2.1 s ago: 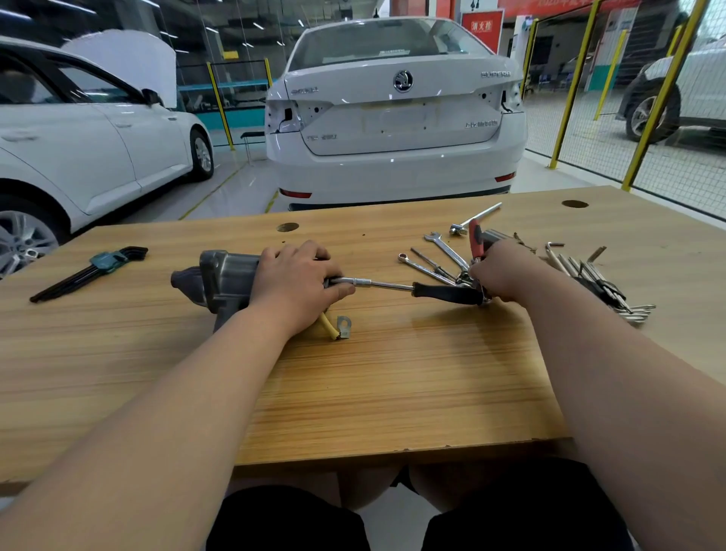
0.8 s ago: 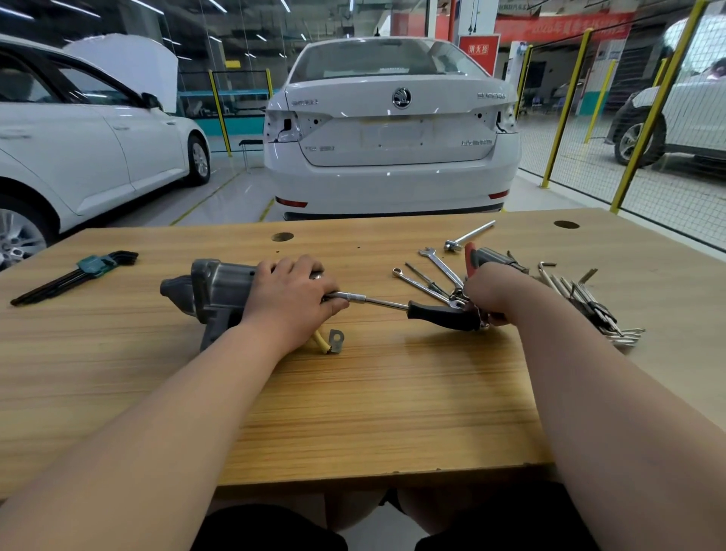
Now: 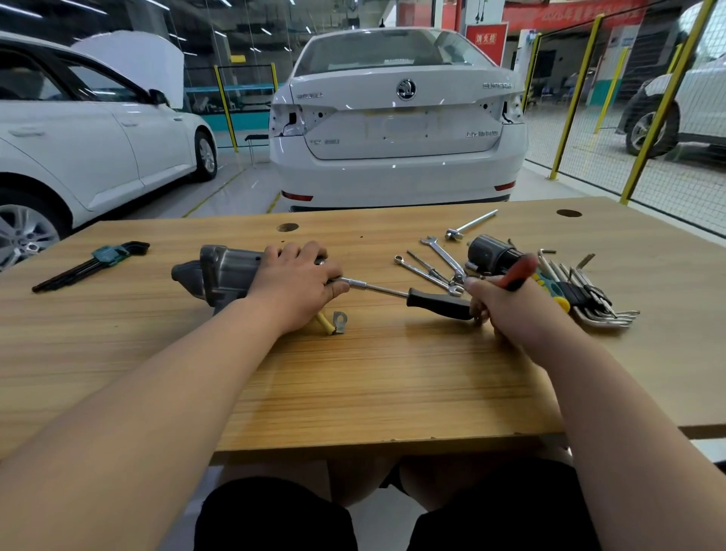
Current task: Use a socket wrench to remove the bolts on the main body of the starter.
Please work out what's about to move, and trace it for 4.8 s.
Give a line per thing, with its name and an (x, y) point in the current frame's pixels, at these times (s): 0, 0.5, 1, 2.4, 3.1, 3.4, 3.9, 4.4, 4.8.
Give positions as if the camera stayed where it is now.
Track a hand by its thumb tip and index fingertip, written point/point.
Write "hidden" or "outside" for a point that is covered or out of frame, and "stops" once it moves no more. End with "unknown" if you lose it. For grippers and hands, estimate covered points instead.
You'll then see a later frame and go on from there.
socket wrench with red ratchet handle and black extension: (449, 307) (451, 305) (447, 295) (445, 297) (448, 290) stops
right hand: (460, 277)/(462, 311) (458, 280)/(462, 292) (459, 273)/(455, 294) (465, 274)/(458, 302) (473, 291)/(471, 282) (476, 287)/(479, 279) (471, 277)/(481, 270) (458, 263)/(462, 273) (480, 294)/(463, 285)

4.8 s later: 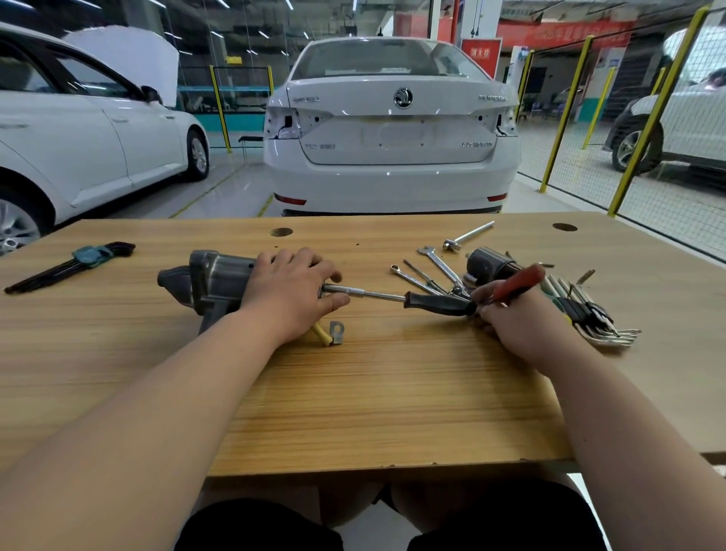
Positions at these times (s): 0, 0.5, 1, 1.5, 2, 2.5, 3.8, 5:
left hand: (352, 290)/(341, 271) (348, 288)/(339, 280) (349, 288)/(336, 280) (349, 288)/(337, 281) (348, 289)/(336, 280) (350, 289)/(335, 281) (332, 313)/(323, 253) (327, 303)/(307, 272)
right hand: (480, 308)/(464, 299) (477, 285)/(469, 278) (468, 289)/(466, 286) (478, 328)/(462, 299) (460, 275)/(463, 281) (476, 309)/(475, 302) (454, 275)/(445, 288) (458, 268)/(449, 278)

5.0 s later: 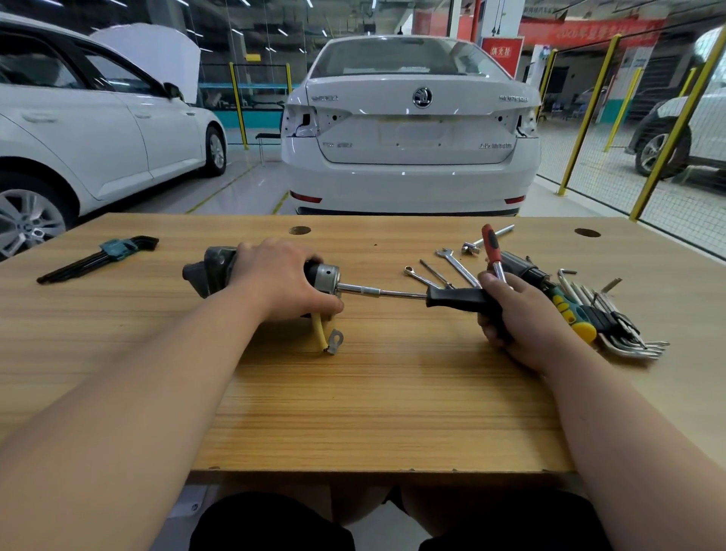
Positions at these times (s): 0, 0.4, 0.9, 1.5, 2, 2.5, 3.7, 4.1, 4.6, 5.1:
socket wrench with red ratchet handle and black extension: (468, 299) (466, 293) (467, 296) (465, 309) (470, 316) (470, 313) (469, 314) (467, 308) stops
left hand: (348, 303)/(327, 272) (342, 294)/(321, 266) (348, 308)/(326, 273) (352, 310)/(323, 269) (362, 291)/(319, 280) (360, 293)/(318, 277) (361, 297)/(319, 266) (361, 287)/(314, 277) (361, 291)/(313, 275) (360, 298)/(313, 270)
right hand: (480, 273)/(470, 282) (474, 294)/(471, 267) (472, 270)/(462, 295) (463, 313)/(471, 281) (505, 281)/(478, 291) (498, 284)/(485, 279) (496, 293)/(485, 297) (495, 314)/(482, 297) (500, 285)/(490, 301) (495, 312)/(481, 295)

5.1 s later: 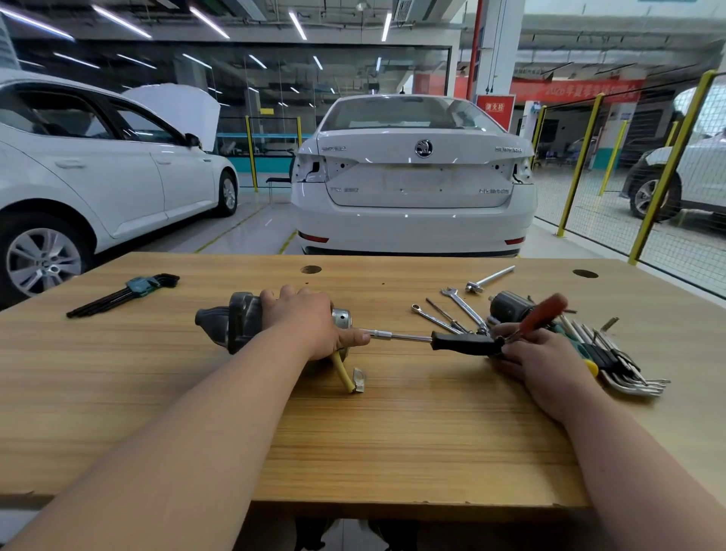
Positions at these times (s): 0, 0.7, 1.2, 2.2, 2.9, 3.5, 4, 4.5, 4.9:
right hand: (500, 349)/(486, 332) (498, 328)/(489, 332) (501, 342)/(493, 323) (505, 335)/(493, 322) (505, 319)/(498, 335) (502, 348)/(493, 326) (501, 325)/(495, 333) (500, 336)/(490, 324) (503, 325)/(489, 325)

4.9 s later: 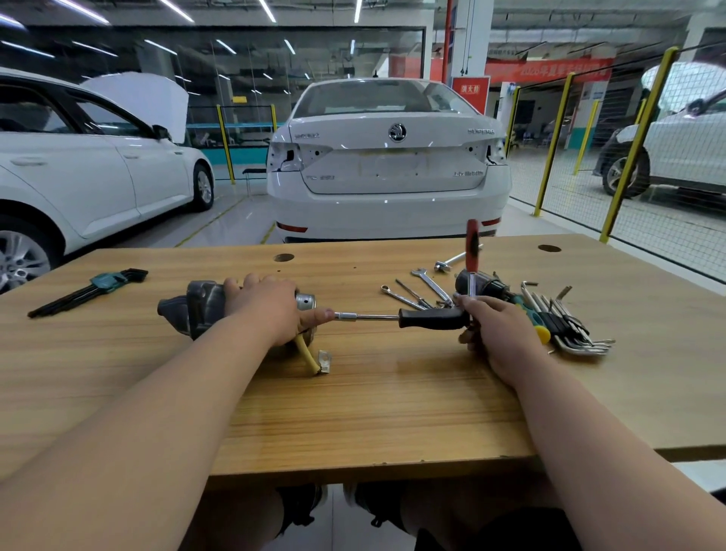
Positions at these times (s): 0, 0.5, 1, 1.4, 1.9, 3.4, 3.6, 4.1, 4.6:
right hand: (463, 298)/(451, 300) (466, 302)/(451, 298) (468, 308)/(455, 305) (466, 298)/(456, 302) (469, 328)/(452, 310) (465, 324)/(458, 300) (463, 304)/(457, 305) (462, 320)/(462, 295) (462, 319)/(459, 301)

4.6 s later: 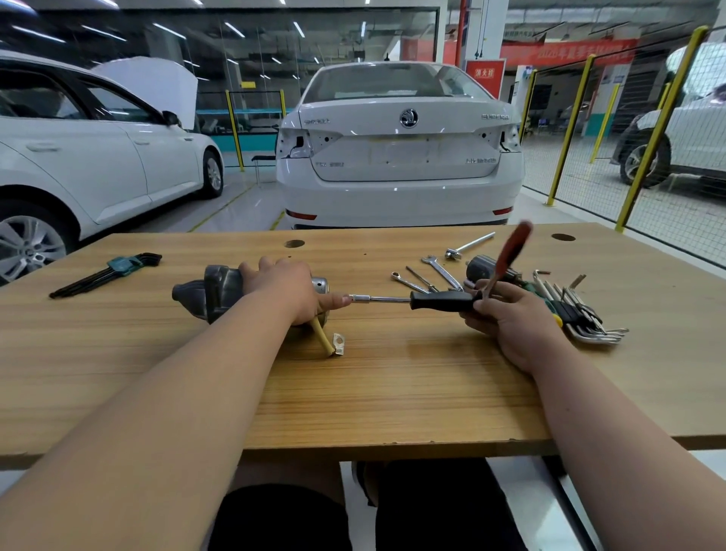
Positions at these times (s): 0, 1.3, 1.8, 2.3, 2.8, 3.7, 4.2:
socket wrench with red ratchet handle and black extension: (451, 301) (425, 288) (422, 280) (423, 288) (421, 291) (427, 287) (425, 285)
gray starter motor with yellow cable: (250, 295) (249, 269) stops
left hand: (351, 298)/(300, 282) (333, 274)/(301, 255) (321, 279)/(304, 248) (327, 280)/(302, 253) (327, 277)/(300, 259) (328, 272)/(300, 254) (327, 273)/(302, 254)
right hand: (474, 306)/(471, 288) (428, 265)/(426, 295) (428, 280)/(424, 269) (423, 274)/(418, 288) (423, 267)/(413, 284) (429, 265)/(417, 287) (431, 262)/(429, 289)

